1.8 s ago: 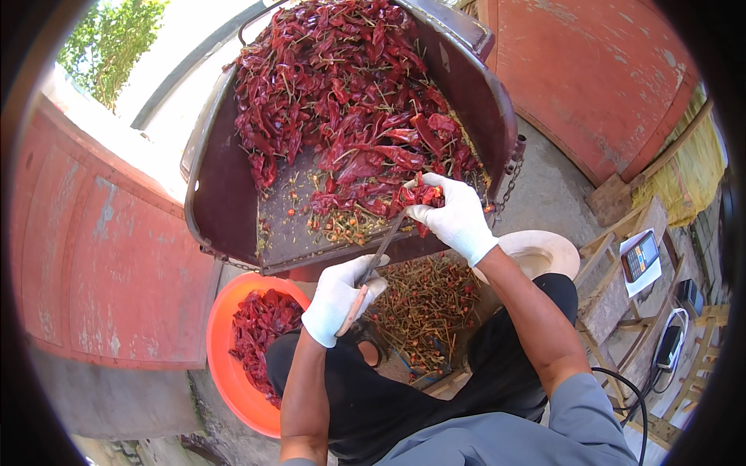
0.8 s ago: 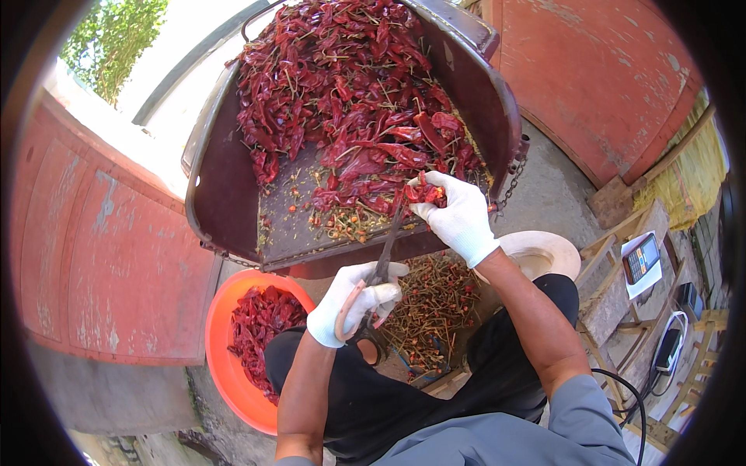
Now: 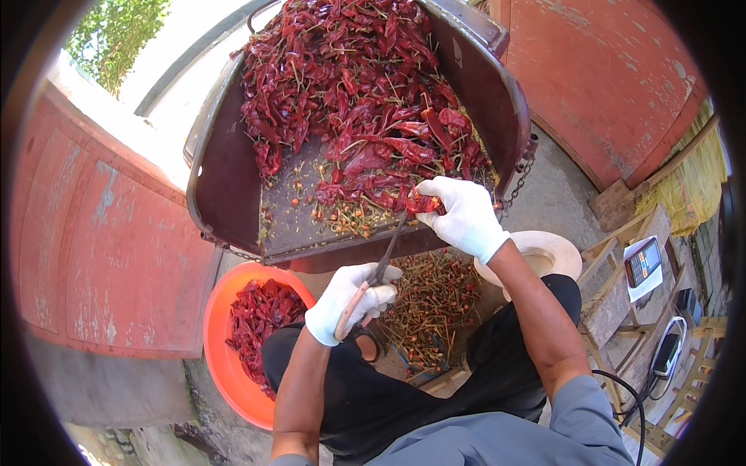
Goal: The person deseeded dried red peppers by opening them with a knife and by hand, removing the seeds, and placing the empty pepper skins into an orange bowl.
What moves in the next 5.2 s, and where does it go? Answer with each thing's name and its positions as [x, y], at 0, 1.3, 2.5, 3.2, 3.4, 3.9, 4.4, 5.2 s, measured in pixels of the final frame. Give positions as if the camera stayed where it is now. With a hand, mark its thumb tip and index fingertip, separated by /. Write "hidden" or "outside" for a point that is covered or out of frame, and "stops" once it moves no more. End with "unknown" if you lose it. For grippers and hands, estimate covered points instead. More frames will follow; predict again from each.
scissors with pinkish handles: [373, 280] [344, 247] hidden [290, 220] stops
bunch of dried red peppers: [423, 204] [398, 232] [397, 233] [384, 228] [380, 228] [377, 235] [395, 226] [398, 245]
left hand: [393, 292]/[397, 278] [372, 239]/[363, 227] [310, 203]/[304, 194] [411, 260]/[358, 207] [401, 258]/[352, 210] [352, 239]/[350, 229] [360, 231]/[360, 219] [371, 241]/[374, 230]
right hand: [419, 214]/[419, 191] [385, 246]/[389, 221] [409, 241]/[397, 202] [377, 230]/[369, 223] [371, 236]/[365, 212] [368, 247]/[365, 217] [374, 225]/[376, 216] [385, 228]/[386, 230]

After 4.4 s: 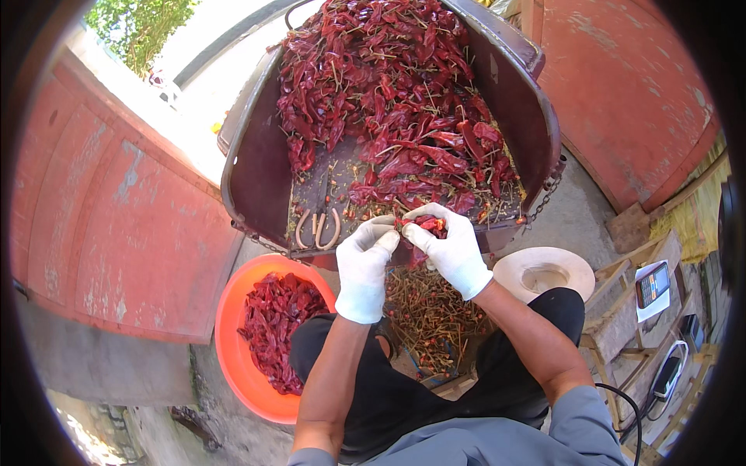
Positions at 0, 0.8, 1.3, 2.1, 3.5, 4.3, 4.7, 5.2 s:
bunch of dried red peppers: [425, 231] [427, 249] [438, 235] [432, 244] [432, 250] stops
left hand: [392, 233]/[392, 221] [402, 243]/[405, 233] [413, 244]/[411, 232] [411, 248]/[406, 241] [407, 253]/[407, 248] [411, 250]/[406, 246] [411, 249]/[408, 243] [413, 250]/[409, 238]
right hand: [406, 228]/[408, 219] [417, 232]/[416, 234] [423, 236]/[428, 228] [418, 250]/[424, 239] [418, 249]/[417, 249] [417, 243]/[418, 242] [421, 237]/[420, 241] [423, 235]/[422, 239]

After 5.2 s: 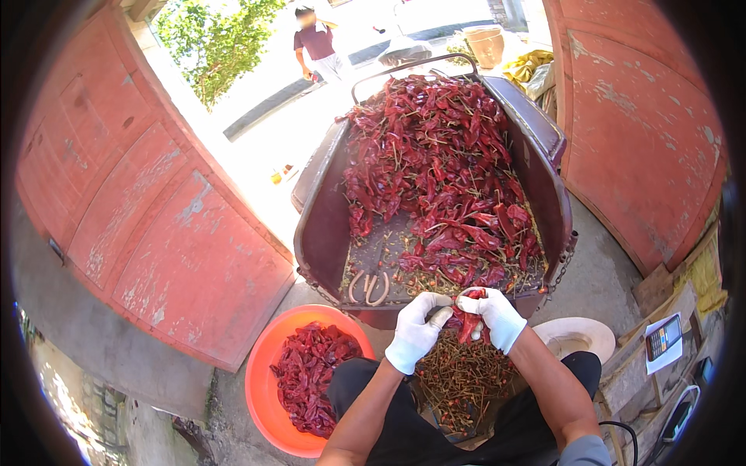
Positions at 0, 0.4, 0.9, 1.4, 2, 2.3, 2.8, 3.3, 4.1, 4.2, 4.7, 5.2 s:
bunch of dried red peppers: [470, 312] [466, 318] [465, 308] [468, 297] [445, 307] [443, 312] [467, 308] [466, 311] [467, 302] [466, 303] [460, 303] [459, 303]
left hand: [449, 311]/[447, 301] [448, 319]/[444, 315] [447, 306]/[442, 307] [434, 297]/[437, 293] [424, 306]/[425, 302] [421, 307]/[421, 307] [442, 304]/[446, 305] [447, 302]/[449, 308] [478, 319]/[447, 280] [486, 323]/[450, 279] [477, 316]/[446, 280] [471, 313]/[450, 281]
right hand: [459, 299]/[458, 303] [454, 310]/[454, 313] [454, 296]/[455, 299] [458, 287]/[458, 286] [438, 303]/[440, 302] [438, 310]/[439, 300] [453, 301]/[453, 304] [455, 305]/[455, 306] [467, 285]/[464, 290] [469, 283]/[465, 288] [468, 283]/[457, 286] [467, 285]/[452, 287]

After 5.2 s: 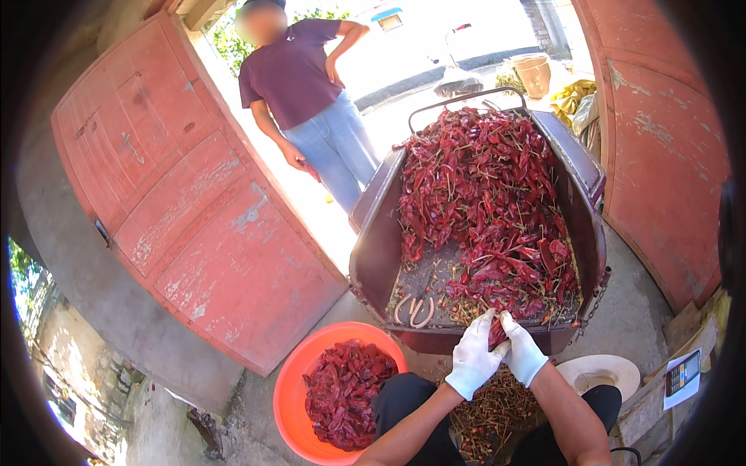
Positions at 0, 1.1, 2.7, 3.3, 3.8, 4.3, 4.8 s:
bunch of dried red peppers: [497, 331] [489, 334] [475, 319] [361, 346] hidden hidden hidden
dried red pepper: hidden hidden hidden hidden hidden [476, 279] [495, 293]
left hand: [506, 341]/[490, 309] [495, 337]/[491, 313] [484, 320]/[472, 304] [371, 349]/[360, 332] [447, 304]/[448, 294] [479, 286]/[477, 273] [489, 298]/[491, 285]
right hand: [505, 314]/[491, 316] [500, 316]/[485, 322] [478, 340]/[476, 337] [474, 347]/[469, 348] [473, 351]/[468, 354] [486, 337]/[481, 339] [503, 310]/[507, 289]

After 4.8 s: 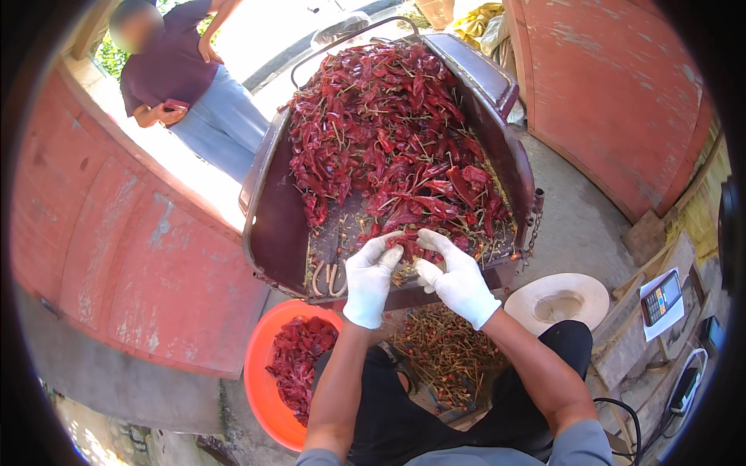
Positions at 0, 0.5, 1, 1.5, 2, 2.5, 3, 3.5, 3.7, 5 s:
dried red pepper: [407, 243] [433, 252] [439, 263] [448, 255] [455, 257] [442, 266] [442, 270] [448, 267] [447, 278] [459, 273]
dried red pepper: hidden hidden [438, 203] [421, 238] [439, 245] [431, 254] [430, 260] [436, 273] [448, 266] [458, 260]
left hand: [401, 250]/[401, 234] [404, 240]/[405, 230] [438, 218]/[441, 202] [421, 244]/[419, 224] [433, 259]/[431, 232] [426, 261]/[419, 249] [422, 260]/[419, 256] [413, 258]/[422, 263] [401, 248]/[414, 251] [424, 268]/[426, 266]
right hand: [420, 261]/[420, 235] [428, 256]/[421, 259] [416, 273]/[425, 274] [436, 252]/[435, 239] [436, 254]/[441, 247] [443, 265]/[436, 248] [434, 270]/[432, 255] [430, 263]/[428, 268] [441, 250]/[434, 253] [444, 249]/[441, 249]

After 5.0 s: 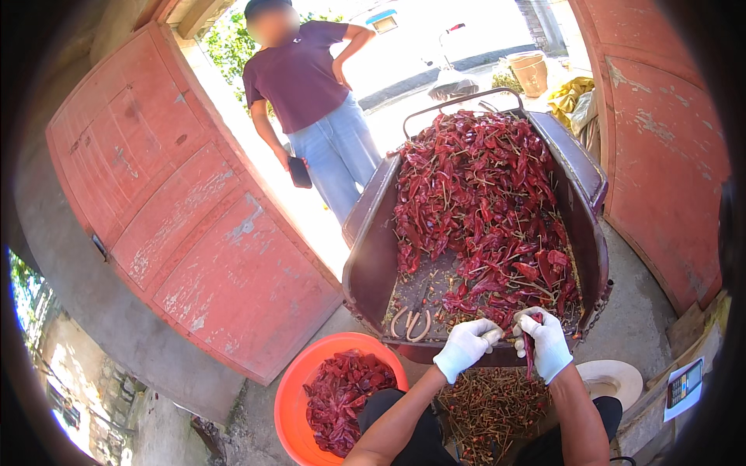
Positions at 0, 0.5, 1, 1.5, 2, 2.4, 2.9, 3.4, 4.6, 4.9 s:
dried red pepper: [529, 341] [529, 341] [531, 342] [533, 348] [517, 359] [526, 351] [532, 340] [527, 321] [523, 351] [506, 343]
dried red pepper: [532, 330] [533, 329] [533, 329] [535, 333] [512, 344] [521, 335] [533, 317] hidden hidden hidden
dried red pepper: [526, 270] [526, 270] [526, 270] [526, 270] [526, 270] [539, 251] [504, 274] [523, 307] [518, 327] [507, 335]
left hand: [500, 332]/[500, 331] [502, 340]/[498, 343] [505, 344]/[500, 343] [508, 348]/[501, 344] [521, 285]/[518, 280] [537, 262]/[526, 260] [501, 283]/[495, 265] [509, 322]/[510, 308] [462, 292]/[465, 302] [484, 300]/[483, 295]
right hand: [523, 318]/[520, 318] [524, 319]/[522, 316] [523, 319]/[522, 318] [518, 323]/[514, 324] [495, 351]/[493, 353] [502, 342]/[500, 344] [518, 317]/[513, 316] [507, 319]/[515, 302] [504, 329]/[499, 322] [488, 345]/[484, 342]

